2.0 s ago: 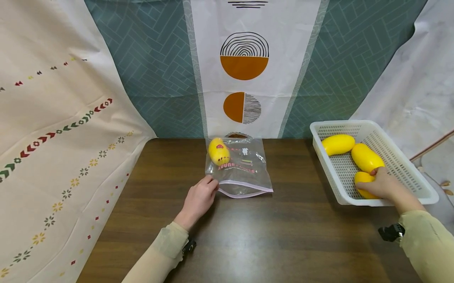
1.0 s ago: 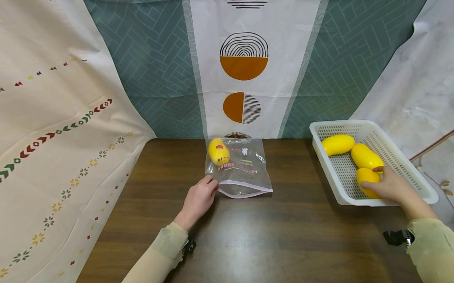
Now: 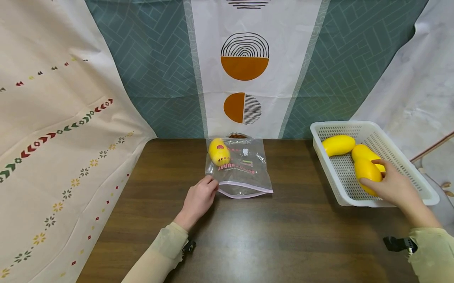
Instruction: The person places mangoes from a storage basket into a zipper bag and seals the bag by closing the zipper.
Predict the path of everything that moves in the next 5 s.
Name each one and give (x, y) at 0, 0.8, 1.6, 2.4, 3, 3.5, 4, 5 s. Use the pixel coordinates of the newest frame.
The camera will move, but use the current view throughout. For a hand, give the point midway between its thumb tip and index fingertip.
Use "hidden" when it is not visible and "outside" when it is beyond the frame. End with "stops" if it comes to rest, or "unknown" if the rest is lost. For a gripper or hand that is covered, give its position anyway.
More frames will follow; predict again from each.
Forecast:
yellow mango: (368, 176) (357, 173) (340, 174) (326, 176) (311, 179) (297, 183) (288, 188) (274, 197)
right hand: (368, 171) (355, 168) (337, 171) (322, 173) (308, 177) (295, 182) (287, 188) (272, 198)

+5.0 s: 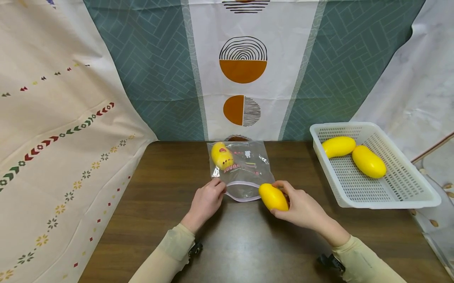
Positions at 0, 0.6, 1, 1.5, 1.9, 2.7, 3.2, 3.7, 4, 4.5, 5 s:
yellow mango: (273, 198) (263, 201) (257, 201) (250, 198) (248, 197) (247, 189) (246, 181) (244, 174) (243, 169) (242, 164) (239, 160)
right hand: (271, 199) (261, 202) (255, 201) (250, 202) (247, 201) (242, 194) (244, 187) (242, 179) (241, 178) (240, 172) (240, 171)

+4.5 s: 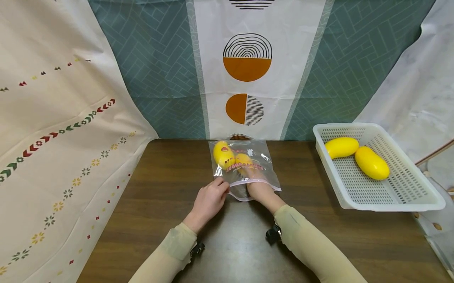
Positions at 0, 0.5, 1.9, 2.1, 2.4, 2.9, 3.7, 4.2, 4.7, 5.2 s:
yellow mango: (244, 164) (241, 160) hidden hidden (239, 152) stops

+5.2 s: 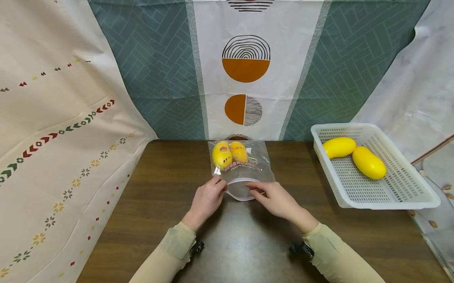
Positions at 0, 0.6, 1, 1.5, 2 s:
right hand: (246, 190) (261, 183) (275, 177) (300, 173) (320, 170)

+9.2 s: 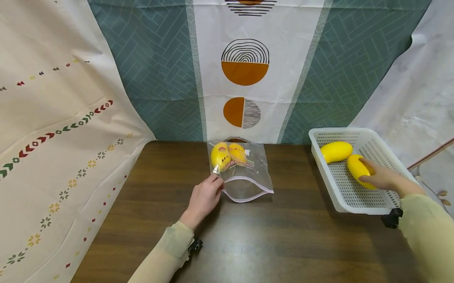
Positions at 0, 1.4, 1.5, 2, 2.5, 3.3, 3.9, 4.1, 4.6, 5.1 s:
large yellow mango: (363, 171) (355, 164) (352, 164) (333, 165) (314, 174) (288, 188) (272, 201) (269, 203) (264, 201) (261, 200)
right hand: (360, 170) (353, 164) (350, 165) (333, 170) (312, 179) (286, 193) (273, 204) (268, 207) (262, 205) (258, 203)

